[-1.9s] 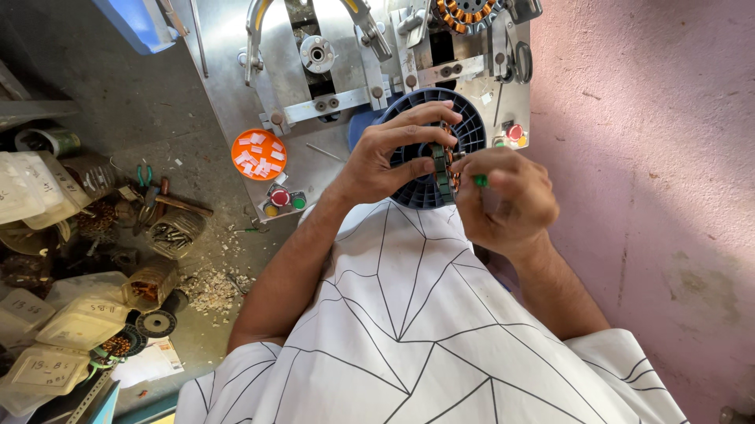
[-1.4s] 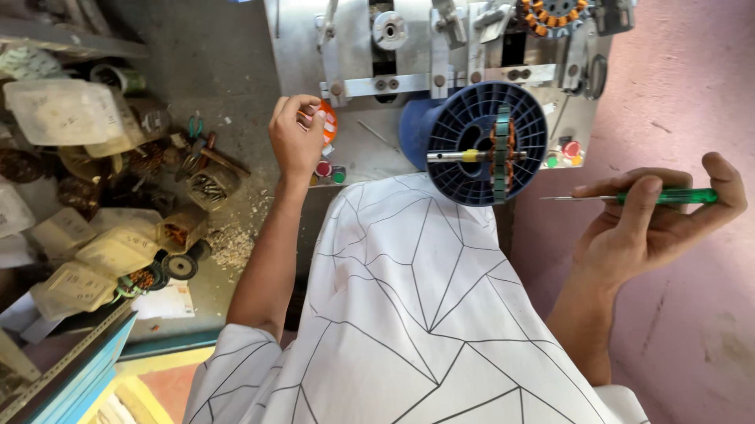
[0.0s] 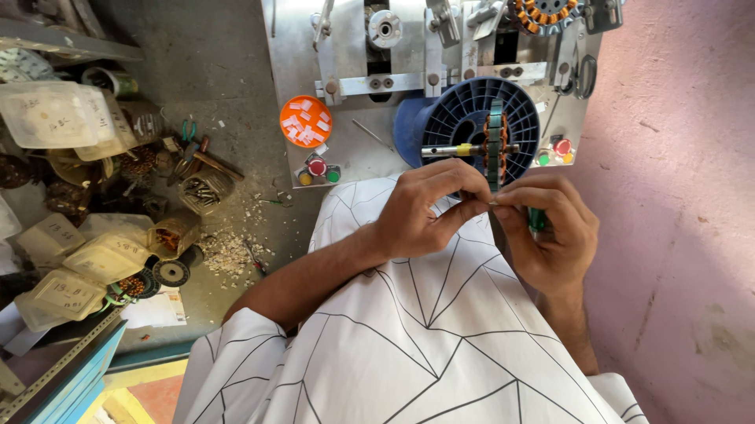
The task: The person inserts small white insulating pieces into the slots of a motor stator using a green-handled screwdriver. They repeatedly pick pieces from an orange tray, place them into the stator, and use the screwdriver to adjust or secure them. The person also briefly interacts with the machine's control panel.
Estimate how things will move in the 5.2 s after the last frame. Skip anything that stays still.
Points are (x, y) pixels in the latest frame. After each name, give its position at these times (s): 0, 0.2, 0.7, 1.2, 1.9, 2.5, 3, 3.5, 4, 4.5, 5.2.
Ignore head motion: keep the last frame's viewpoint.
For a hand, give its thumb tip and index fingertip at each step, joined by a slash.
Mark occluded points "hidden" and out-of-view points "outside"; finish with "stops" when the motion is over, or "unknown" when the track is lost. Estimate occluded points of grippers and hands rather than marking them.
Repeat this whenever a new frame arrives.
green-edged stator with copper coils and shaft: (495, 146) (495, 146) (489, 156) (483, 155) (482, 156) (484, 158) (487, 153) (483, 152) (493, 147) (538, 134) (530, 137)
green-handled screwdriver: (537, 219) (525, 222) (537, 195) (526, 191) (522, 179) (541, 146) (535, 147) (577, 150) (589, 160) (570, 83) (558, 57)
small white insulating piece: (492, 203) (492, 204) (505, 164) (496, 157) (490, 157) hidden hidden hidden hidden hidden hidden
left hand: (487, 205)/(484, 197) (488, 206)/(488, 202) (477, 165)/(500, 123) (477, 172)/(491, 139) (478, 159)/(493, 135) (475, 168)/(498, 126) (478, 159)/(496, 125) (491, 200)/(500, 114) (475, 166)/(508, 110) (519, 147)/(552, 87) (519, 144)/(517, 98)
right hand: (497, 200)/(510, 195) (497, 200)/(503, 198) (509, 170)/(518, 165) (500, 162)/(507, 161) (497, 161)/(498, 157) (497, 158)/(503, 143) (507, 154)/(510, 143) (611, 130)/(630, 112) (588, 154)/(642, 130) (542, 75)/(587, 52) (522, 39)/(590, 21)

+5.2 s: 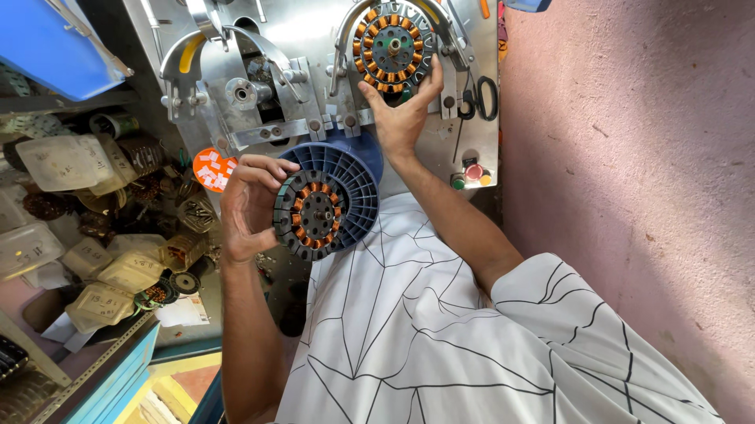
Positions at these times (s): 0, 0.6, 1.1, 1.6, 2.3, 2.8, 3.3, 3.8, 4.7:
green-edged stator with copper coils and shaft: (310, 213) (309, 224) (296, 235) (263, 260) (251, 266) (243, 266) (253, 265) (254, 255) (254, 255)
green-handled screwdriver: (407, 98) (424, 112) (438, 123) (365, 222) (230, 347) (230, 328) (233, 294) (315, 298) (319, 308)
stator with orange copper coils: (393, 48) (395, 44) (373, 79) stops
left hand: (285, 226)/(273, 184) (280, 238)/(275, 197) (276, 252)/(274, 211) (244, 275)/(248, 247) (243, 283)/(238, 261) (229, 276)/(233, 259) (240, 276)/(243, 256) (188, 197)/(177, 186) (209, 188)/(199, 184)
right hand: (362, 84)/(434, 56) (362, 79)/(436, 52) (424, 124)/(455, 79) (350, 226)/(406, 193) (241, 316)/(221, 382) (234, 300)/(226, 345) (248, 275)/(209, 296) (308, 279)/(333, 308) (312, 292)/(331, 305)

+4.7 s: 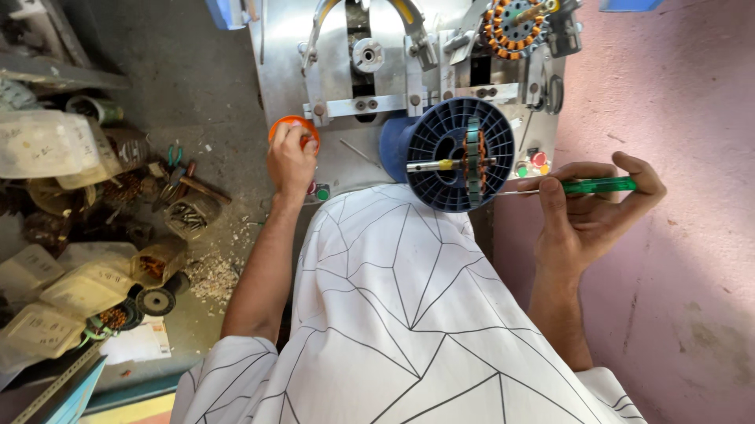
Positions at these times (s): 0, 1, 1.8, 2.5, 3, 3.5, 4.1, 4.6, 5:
green-handled screwdriver: (572, 187) (501, 232) (514, 199) (501, 192) (514, 180) (521, 167) (524, 140) (536, 149) (539, 162)
small white insulating piece: hidden (470, 212) (483, 173) (476, 169) (481, 168) (482, 169) hidden hidden hidden
left hand: (313, 140)/(306, 135) (458, 219)/(464, 215) (465, 180)/(482, 152) (464, 177)/(480, 149) (468, 170)/(481, 151) (466, 171)/(483, 148) (466, 179)/(484, 144) (469, 174)/(484, 134) (468, 183)/(483, 136)
right hand: (553, 179)/(608, 172) (475, 214)/(479, 212) (486, 179)/(494, 171) (481, 176)/(485, 170) (489, 174)/(492, 169) (489, 179)/(494, 167) (492, 167)/(496, 156) (487, 169)/(494, 151) (497, 172)/(495, 160)

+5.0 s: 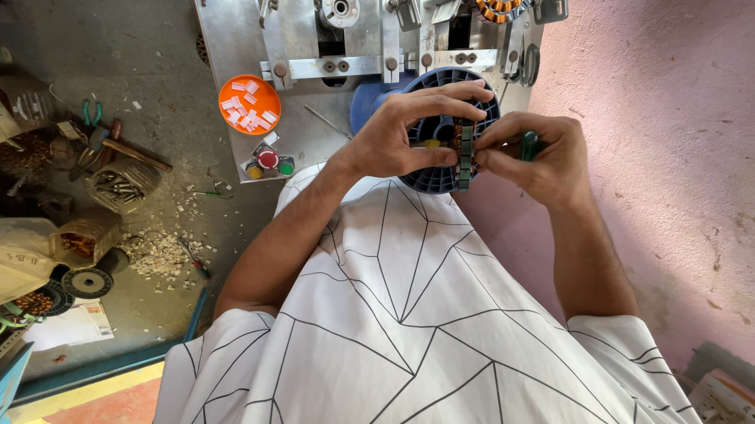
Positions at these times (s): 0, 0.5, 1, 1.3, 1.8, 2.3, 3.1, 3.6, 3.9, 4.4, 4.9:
green-edged stator with copper coils and shaft: (465, 146) (460, 149) (463, 153) (470, 155) (473, 155) (485, 160) (483, 153) (484, 154) (484, 150) (486, 157) (498, 152)
green-handled screwdriver: (528, 147) (522, 131) (516, 132) (530, 137) (547, 189) (516, 210) (549, 158) (523, 156) (579, 156) (526, 99) (511, 237)
left hand: (457, 167)/(479, 119) (454, 169)/(475, 119) (457, 165)/(475, 124) (461, 163)/(479, 116) (485, 195)/(483, 135) (466, 170)/(491, 137) (465, 161)/(483, 138) (467, 159)/(482, 138) (466, 157)/(487, 132) (472, 155)/(487, 127) (284, 100)/(274, 88)
right hand: (484, 155)/(484, 143) (475, 151)/(483, 139) (479, 156)/(484, 136) (507, 147)/(525, 94) (522, 179)/(594, 185) (499, 194)/(553, 234) (523, 150)/(595, 147) (500, 146)/(546, 133) (539, 143)/(557, 128) (485, 140)/(492, 135) (489, 237)/(497, 221)

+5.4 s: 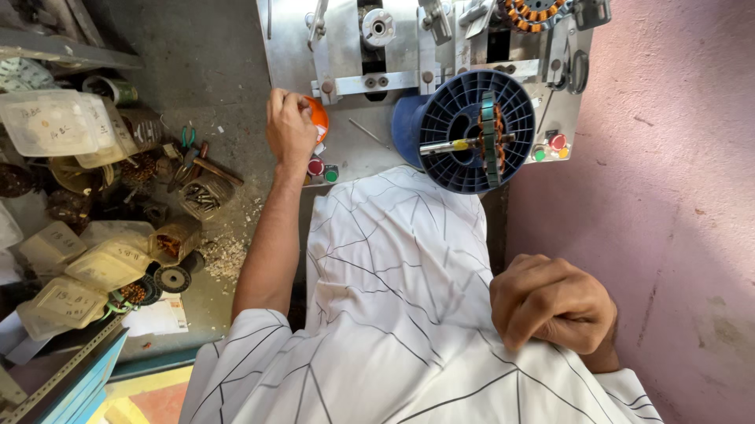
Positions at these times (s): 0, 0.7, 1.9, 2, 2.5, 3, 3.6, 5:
green-edged stator with copper coils and shaft: (491, 140) (491, 140) (480, 149) (480, 149) (477, 144) (476, 142) (477, 144) (515, 142)
green-handled screwdriver: (512, 222) (516, 217) (533, 189) (531, 187) (515, 186) (515, 184) (511, 175) (532, 126)
small white insulating piece: hidden (460, 198) (493, 159) (491, 159) (491, 155) (491, 152) (489, 149) hidden
left hand: (308, 111)/(304, 107) (453, 202)/(453, 189) (471, 165)/(492, 130) (472, 168)/(489, 136) (472, 169)/(487, 137) (472, 168)/(487, 135) (476, 155)/(488, 133) (482, 159)/(504, 118)
right hand: (515, 322)/(509, 338) (462, 205)/(473, 192) (499, 165)/(505, 156) (499, 162)/(503, 153) (495, 162)/(502, 157) (495, 161)/(502, 156) (495, 159)/(493, 149) (501, 154)/(504, 138)

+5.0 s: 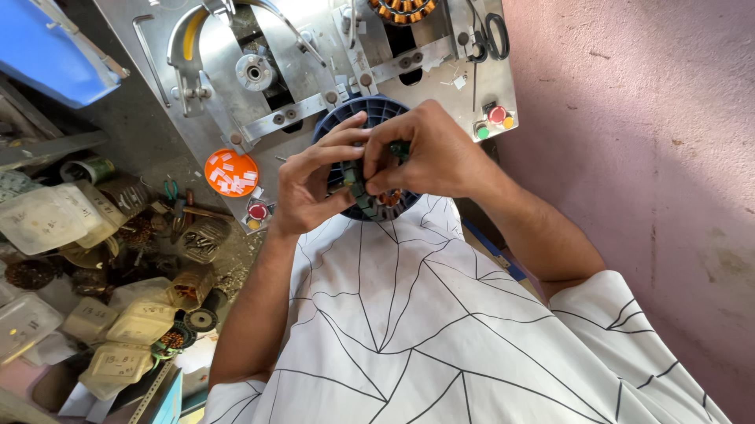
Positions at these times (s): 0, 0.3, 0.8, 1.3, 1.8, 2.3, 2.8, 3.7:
left hand: (359, 197)/(359, 156) (364, 181)/(364, 146) (358, 197)/(360, 140) (356, 204)/(357, 150) (357, 204)/(356, 151) (357, 202)/(359, 151) (361, 199)/(360, 149) (363, 197)/(362, 150)
right hand: (376, 187)/(372, 171) (388, 177)/(386, 159) (389, 177)/(390, 162) (383, 182)/(386, 170) stops

